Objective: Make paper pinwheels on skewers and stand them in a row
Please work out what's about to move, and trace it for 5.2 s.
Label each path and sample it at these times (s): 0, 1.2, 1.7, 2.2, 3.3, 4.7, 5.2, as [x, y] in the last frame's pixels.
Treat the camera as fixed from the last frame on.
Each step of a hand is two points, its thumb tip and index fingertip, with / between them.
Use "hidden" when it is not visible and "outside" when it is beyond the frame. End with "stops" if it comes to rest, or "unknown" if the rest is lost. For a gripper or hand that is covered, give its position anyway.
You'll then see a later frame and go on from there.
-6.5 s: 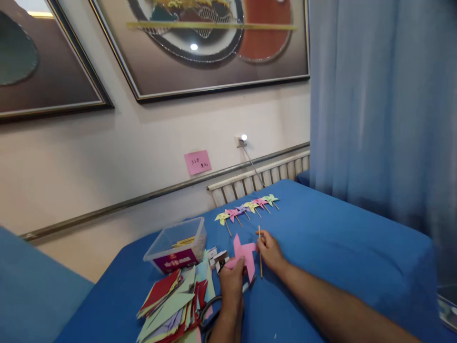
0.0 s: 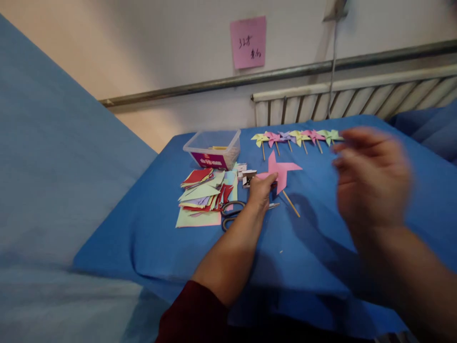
wooden skewer: [289, 201] [285, 200] [282, 196] stops
left hand: [280, 173]/[276, 176] [272, 174]/[268, 177] [276, 173]/[270, 173] [274, 172]/[267, 171] [274, 173]/[268, 175] [275, 172]/[268, 170] [277, 172]/[269, 169]
right hand: [333, 156]/[334, 144] [281, 177]/[278, 182] [278, 178]/[278, 183] [276, 181]/[278, 184] [274, 182]/[278, 185] [275, 180]/[280, 188] [276, 179]/[282, 187]

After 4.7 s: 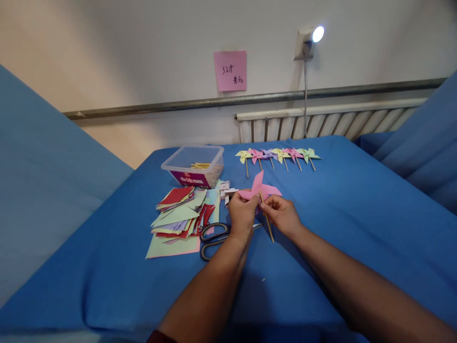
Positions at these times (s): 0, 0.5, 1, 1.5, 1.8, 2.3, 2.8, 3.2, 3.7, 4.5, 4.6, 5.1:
pink paper pinwheel: [259, 191] [260, 190] [260, 190] [258, 188] [257, 188] [257, 189] [269, 183] [259, 188] [257, 191] [263, 196] stops
wooden skewer: [267, 219] [267, 219] [266, 220] [265, 220] [265, 220] [265, 220] [267, 213] [263, 218] [257, 221] [254, 229] stops
left hand: [260, 194]/[252, 192] [261, 195]/[253, 191] [264, 197]/[255, 191] [261, 194]/[252, 190] [261, 194]/[251, 189] [261, 194]/[252, 190] [254, 190]/[248, 184] [258, 190]/[254, 192] [257, 192]/[254, 195] [266, 197]/[262, 200] stops
right hand: [259, 204]/[265, 210] [260, 203]/[266, 210] [259, 205]/[266, 211] [257, 207]/[264, 209] [258, 207]/[265, 211] [258, 207]/[264, 212] [267, 195]/[266, 203] [260, 201]/[262, 209] [258, 205]/[260, 204] [274, 190]/[270, 195] [275, 188]/[269, 193] [273, 190]/[269, 197]

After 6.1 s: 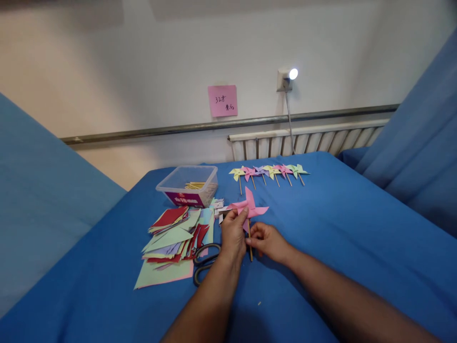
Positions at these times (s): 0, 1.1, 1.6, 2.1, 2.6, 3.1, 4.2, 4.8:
pink paper pinwheel: [248, 209] [248, 202] [239, 204] [255, 189] [241, 180] stops
wooden skewer: [250, 238] [254, 232] [246, 233] [258, 215] [243, 197] stops
left hand: [248, 208]/[244, 213] [248, 206]/[245, 206] [241, 205]/[237, 208] [242, 206]/[239, 205] [240, 209]/[236, 207] [244, 212]/[240, 209] [247, 215]/[244, 210] [250, 212]/[249, 208]
right hand: [244, 239]/[251, 238] [248, 231]/[253, 235] [244, 243]/[250, 243] [256, 218]/[259, 224] [245, 199]/[244, 204] [246, 197]/[246, 203] [247, 226]/[245, 225] [244, 221]/[242, 216]

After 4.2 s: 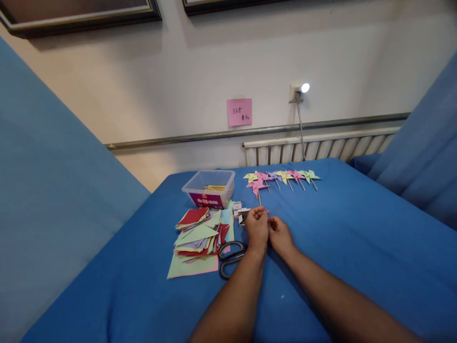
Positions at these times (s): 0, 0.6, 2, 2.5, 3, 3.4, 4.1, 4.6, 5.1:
red paper square: [193, 217] [193, 217] [197, 217] [238, 189] [267, 203] [269, 203] [257, 212] stops
left hand: [266, 213]/[263, 209] [268, 211]/[267, 207] [190, 218]/[189, 222] [239, 199]/[232, 199] [254, 214]/[259, 214] [249, 205]/[247, 197] [252, 206]/[252, 207] [255, 206]/[255, 206] [251, 206]/[251, 206]
right hand: [265, 224]/[263, 223] [262, 219]/[260, 215] [263, 227]/[262, 226] [269, 211]/[264, 218] [271, 206]/[265, 209] [270, 209]/[268, 210] [270, 209]/[269, 217] [272, 207]/[271, 216] [276, 203]/[268, 212]

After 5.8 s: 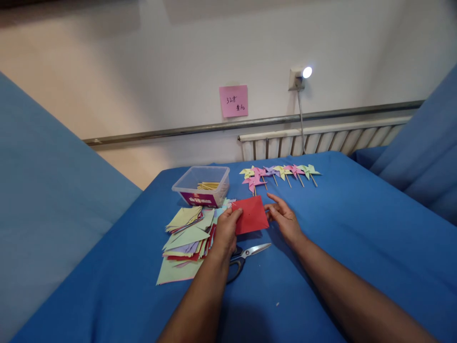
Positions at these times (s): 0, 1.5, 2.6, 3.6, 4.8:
red paper square: [250, 214] [254, 211] [254, 212] [262, 215] [247, 210]
left hand: [244, 209]/[245, 209] [253, 212]/[254, 211] [258, 217]/[255, 213] [261, 219]/[255, 212] [248, 212]/[246, 212]
right hand: [270, 208]/[267, 196] [261, 217]/[262, 222] [260, 218]/[262, 223] [263, 214]/[266, 209] [260, 225]/[257, 209]

